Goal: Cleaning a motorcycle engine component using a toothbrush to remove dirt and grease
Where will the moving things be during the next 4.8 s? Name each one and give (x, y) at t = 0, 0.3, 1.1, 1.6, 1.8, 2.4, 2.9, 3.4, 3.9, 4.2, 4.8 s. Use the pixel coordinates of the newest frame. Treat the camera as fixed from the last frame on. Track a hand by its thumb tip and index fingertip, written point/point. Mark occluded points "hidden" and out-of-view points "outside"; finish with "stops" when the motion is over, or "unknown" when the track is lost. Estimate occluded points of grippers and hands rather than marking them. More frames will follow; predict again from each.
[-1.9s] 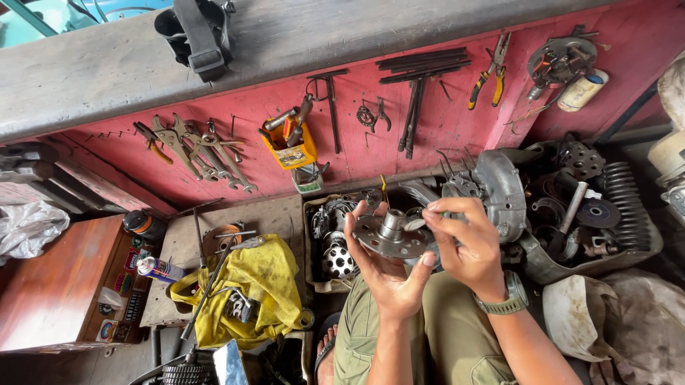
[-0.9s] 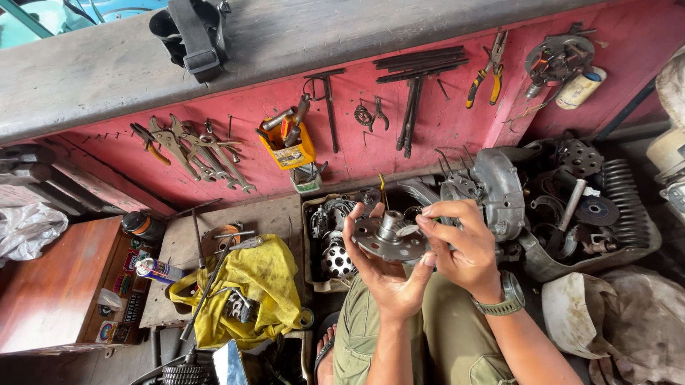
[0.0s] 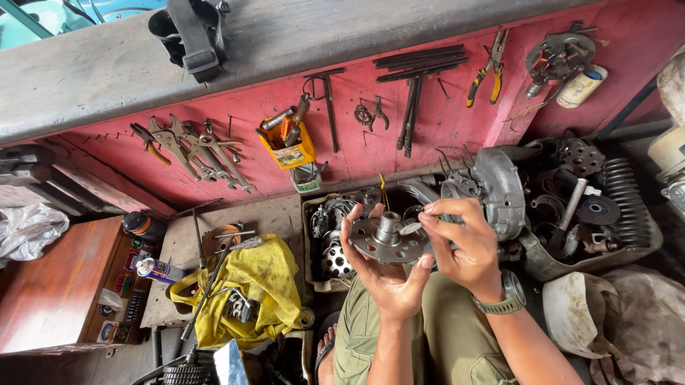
perforated metal disc with central hub: (386, 236) (386, 237) (389, 237) (392, 236) (393, 234) (392, 235) (391, 234) (394, 235) (393, 235) (395, 237) (388, 201)
green and white toothbrush: (416, 226) (416, 226) (425, 217) (419, 228) (421, 224) (424, 221) (425, 218) (420, 227) (425, 222) (425, 224) (432, 198)
left hand: (425, 260)/(350, 220) (426, 260)/(352, 219) (429, 260)/(354, 219) (432, 261)/(357, 217) (434, 258)/(357, 215) (423, 262)/(350, 213) (413, 262)/(351, 215) (420, 263)/(354, 217) (421, 260)/(351, 215) (425, 263)/(355, 216) (413, 234)/(371, 148)
right hand: (430, 227)/(423, 217) (431, 225)/(425, 218) (438, 216)/(432, 211) (435, 226)/(426, 219) (437, 227)/(427, 216) (438, 221)/(430, 215) (438, 216)/(432, 212) (433, 225)/(427, 218) (438, 221)/(432, 215) (438, 222)/(432, 217) (450, 193)/(439, 190)

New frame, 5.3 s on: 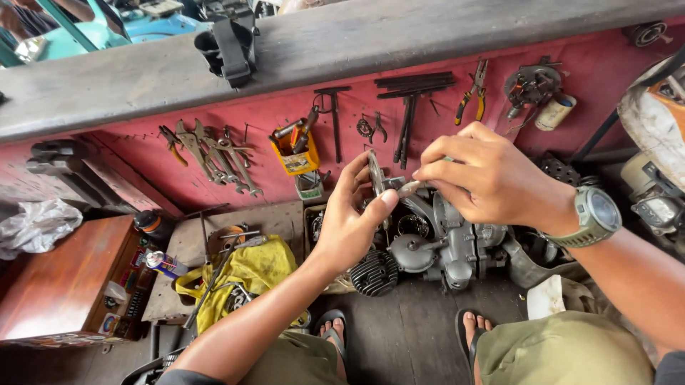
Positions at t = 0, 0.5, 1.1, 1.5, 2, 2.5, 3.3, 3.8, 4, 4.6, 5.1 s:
perforated metal disc with central hub: (378, 180) (389, 193) (393, 185) (391, 185) (374, 190) (378, 188) stops
green and white toothbrush: (415, 186) (431, 187) (437, 167) (422, 180) (396, 196) (399, 189) (399, 186) (398, 190) (395, 198) (400, 194) (403, 192)
left hand: (390, 195)/(371, 153) (398, 207)/(387, 171) (395, 198)/(392, 160) (391, 200)/(392, 164) (375, 208)/(377, 168) (380, 207)/(384, 165) stops
right hand: (427, 180)/(418, 175) (424, 194)/(414, 201) (421, 189)/(414, 191) (415, 187)/(407, 191) (399, 189)/(387, 192) (402, 182)/(394, 184) (403, 175)/(395, 181) (400, 180)/(392, 185) (397, 188)/(389, 192) (402, 186)/(391, 188) (405, 182)/(396, 186)

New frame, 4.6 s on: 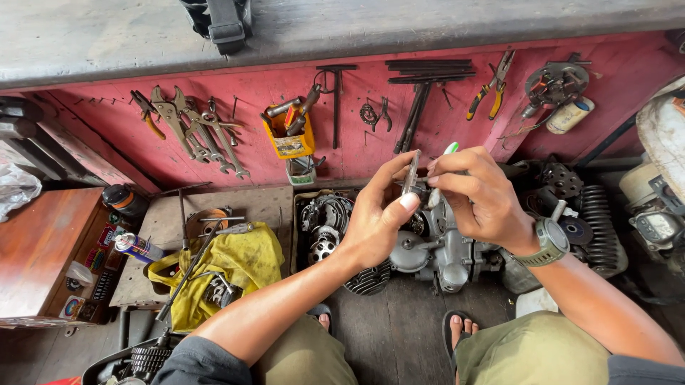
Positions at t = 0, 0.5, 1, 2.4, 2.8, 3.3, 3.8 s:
left hand: (415, 198)/(419, 153) (415, 199)/(422, 155) (414, 199)/(423, 158) (413, 197)/(415, 154) (410, 194)/(418, 150) (400, 192)/(423, 155) (403, 190)/(421, 155)
right hand: (439, 182)/(429, 183) (444, 179)/(434, 181) (447, 168)/(435, 174) (441, 175)/(428, 179) (439, 168)/(429, 171) (438, 172)/(425, 173) (437, 175)/(426, 176)

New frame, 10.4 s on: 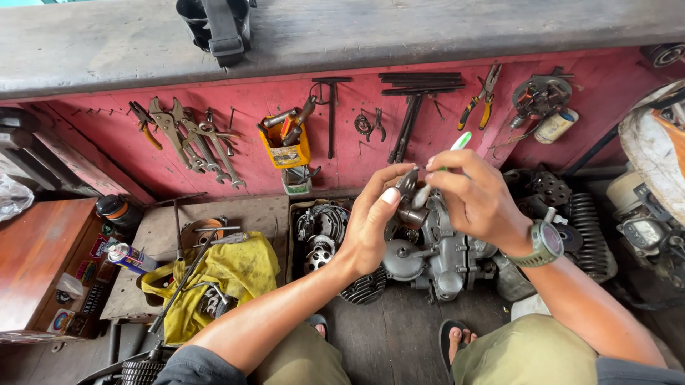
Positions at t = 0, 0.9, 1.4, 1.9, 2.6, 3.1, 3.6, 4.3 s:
left hand: (389, 190)/(409, 163) (387, 193)/(413, 166) (379, 193)/(413, 159) (392, 186)/(406, 151) (389, 189)/(410, 157) (381, 184)/(407, 154) (374, 192)/(410, 162) (396, 206)/(413, 162)
right hand: (436, 178)/(422, 178) (438, 178)/(425, 181) (434, 176)/(425, 177) (432, 184)/(418, 183) (436, 178)/(428, 175) (440, 183)/(430, 185) (445, 175)/(437, 174) (447, 181)/(437, 185)

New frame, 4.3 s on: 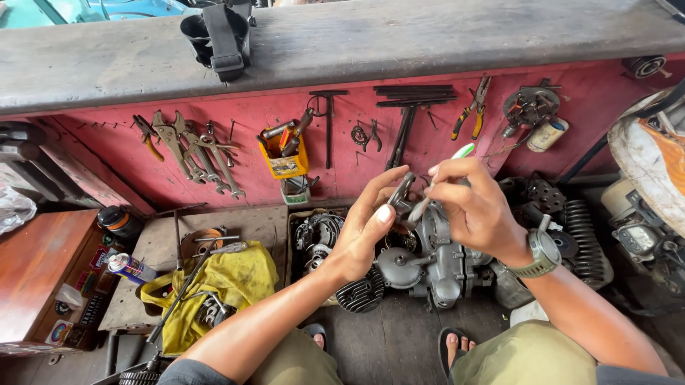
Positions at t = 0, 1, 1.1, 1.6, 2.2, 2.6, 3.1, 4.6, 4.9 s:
green and white toothbrush: (426, 201) (420, 204) (419, 202) (420, 205) (423, 195) (420, 207) (422, 198) (419, 213) (419, 213)
left hand: (388, 210)/(405, 169) (379, 202)/(394, 169) (381, 202)/(399, 168) (371, 203)/(400, 170) (385, 198)/(399, 174) (379, 194)/(394, 171) (377, 193)/(394, 171) (381, 198)/(398, 175) (378, 200)/(395, 175)
right hand: (438, 187)/(428, 191) (431, 191)/(419, 195) (430, 189)/(419, 193) (430, 192)/(419, 195) (434, 184)/(423, 186) (429, 195)/(418, 196) (433, 186)/(421, 187) (429, 201)/(416, 205) (430, 200)/(419, 203)

